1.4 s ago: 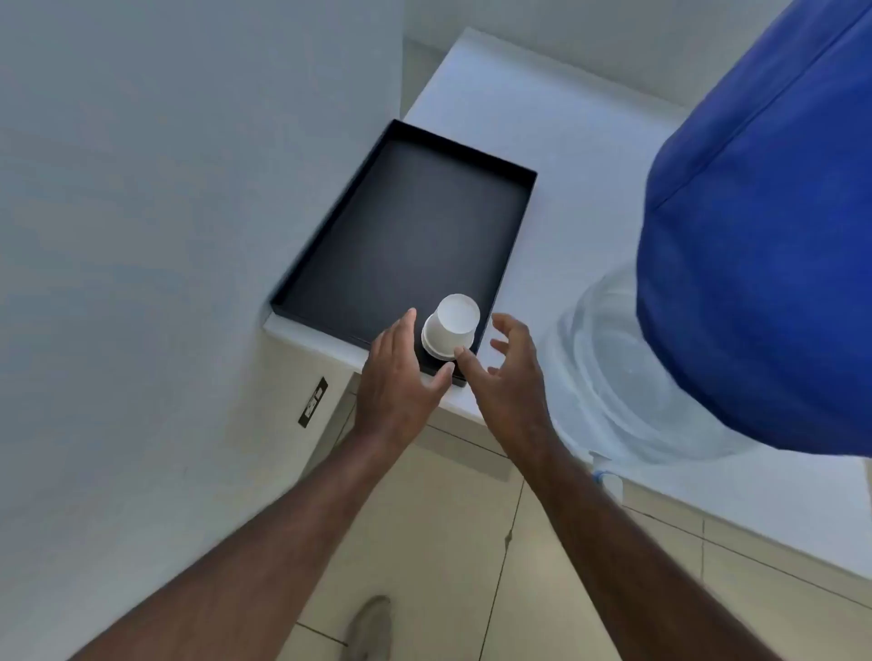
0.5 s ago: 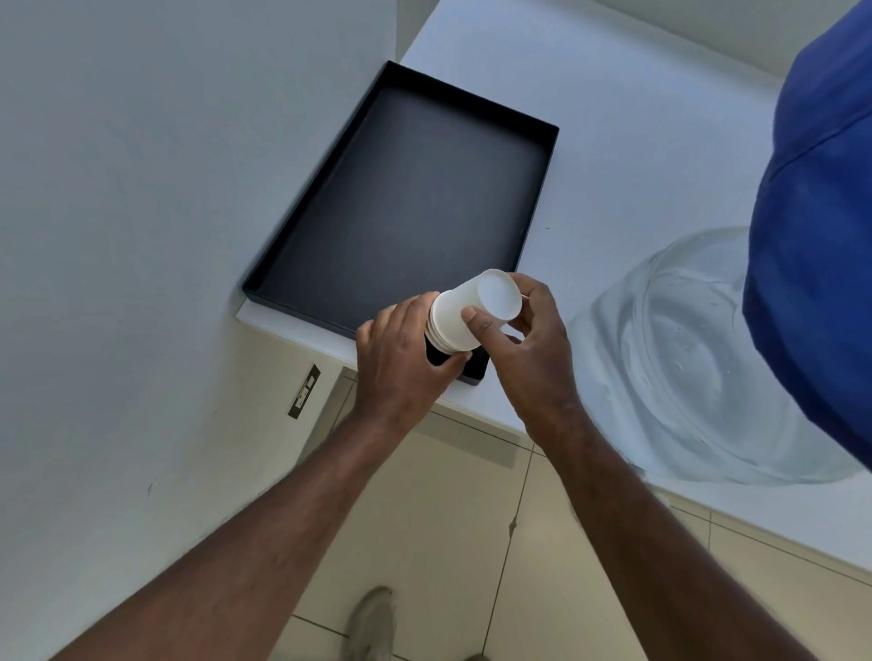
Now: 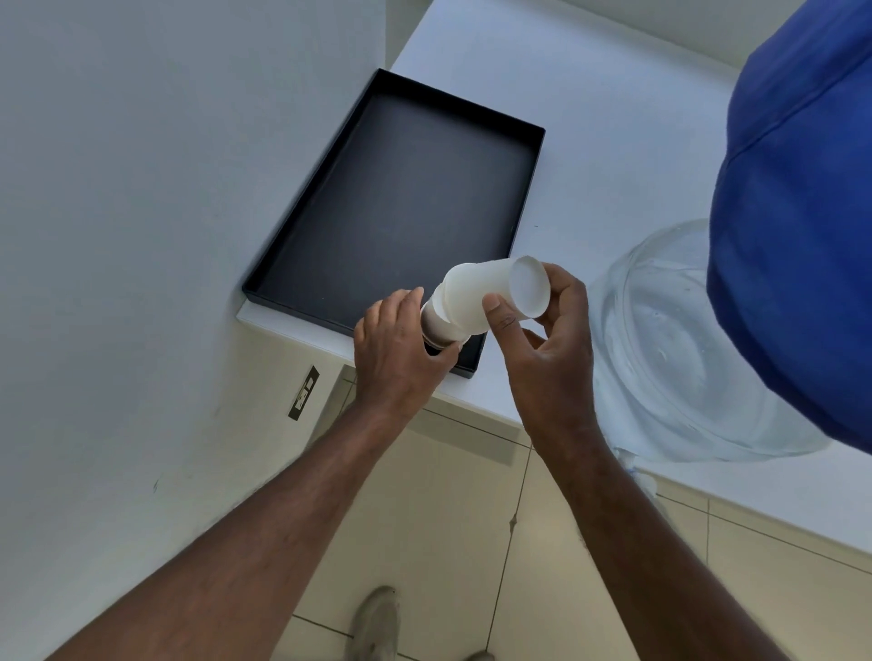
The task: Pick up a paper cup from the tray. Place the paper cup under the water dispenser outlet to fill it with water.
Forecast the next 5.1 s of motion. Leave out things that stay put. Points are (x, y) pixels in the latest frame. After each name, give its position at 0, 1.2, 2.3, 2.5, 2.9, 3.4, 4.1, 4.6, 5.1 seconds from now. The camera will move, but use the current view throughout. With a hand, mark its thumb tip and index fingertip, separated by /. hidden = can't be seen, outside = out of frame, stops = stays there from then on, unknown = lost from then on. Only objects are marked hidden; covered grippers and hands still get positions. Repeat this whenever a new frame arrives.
white paper cup: (495, 292) (521, 311) (534, 382) (540, 392) (553, 420) (615, 543) (639, 572) (628, 506) (612, 503)
white paper cup: (441, 315) (446, 307) (447, 293) (446, 293) (453, 304) stops
left hand: (457, 344)/(417, 292) (421, 308)/(435, 308) (463, 332)/(419, 277) (480, 308)/(426, 262) (472, 328)/(433, 261) (630, 523)/(594, 478) (655, 547)/(664, 489) (660, 510)/(658, 468) (657, 484)/(655, 468)
right hand: (494, 300)/(536, 266) (517, 326)/(577, 292) (532, 399)/(579, 374) (537, 411)/(586, 386) (542, 446)/(597, 423) (573, 582)/(647, 571) (605, 571)/(653, 559) (596, 503)/(632, 486) (579, 505)/(624, 484)

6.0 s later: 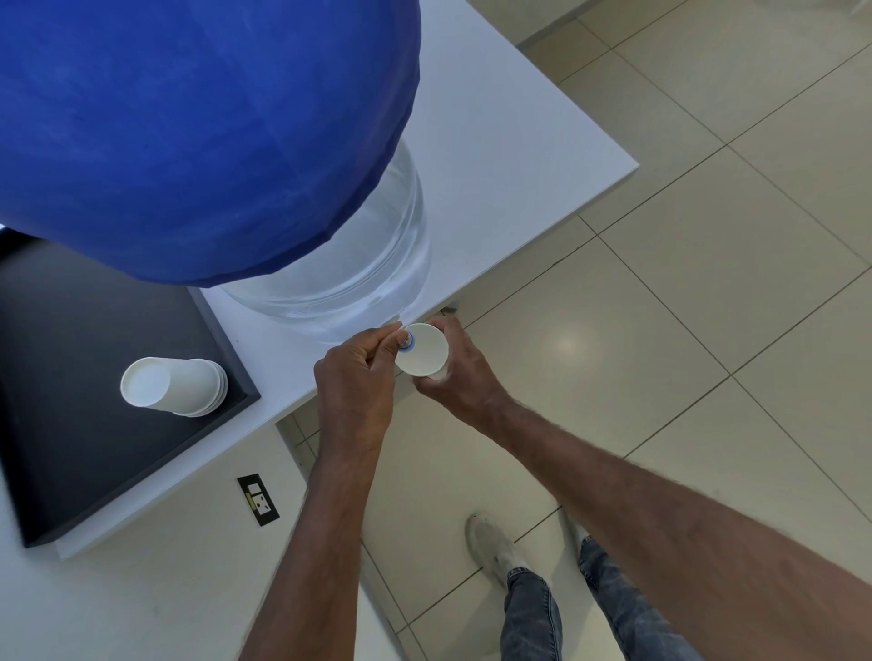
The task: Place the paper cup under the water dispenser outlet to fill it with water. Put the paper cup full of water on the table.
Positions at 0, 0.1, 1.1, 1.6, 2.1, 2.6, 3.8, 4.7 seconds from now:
white paper cup: (424, 353) (424, 353) (426, 354) (429, 352) (482, 336) (580, 124) (518, 48) (518, 47)
white dispenser tap lever: (402, 334) (402, 334) (402, 337) (412, 345) (417, 332) (424, 318) hidden hidden
left hand: (398, 332)/(389, 316) (397, 330)/(390, 318) (395, 334)/(395, 319) (408, 374)/(407, 353) (450, 354)/(445, 324) (526, 176)/(490, 126) (476, 126)/(439, 107) (476, 122)/(439, 103)
right hand: (407, 377)/(423, 330) (409, 378)/(423, 332) (413, 379)/(427, 332) (412, 375)/(426, 331) (470, 358)/(490, 311) (557, 153)/(585, 98) (505, 70)/(522, 27) (501, 71)/(521, 23)

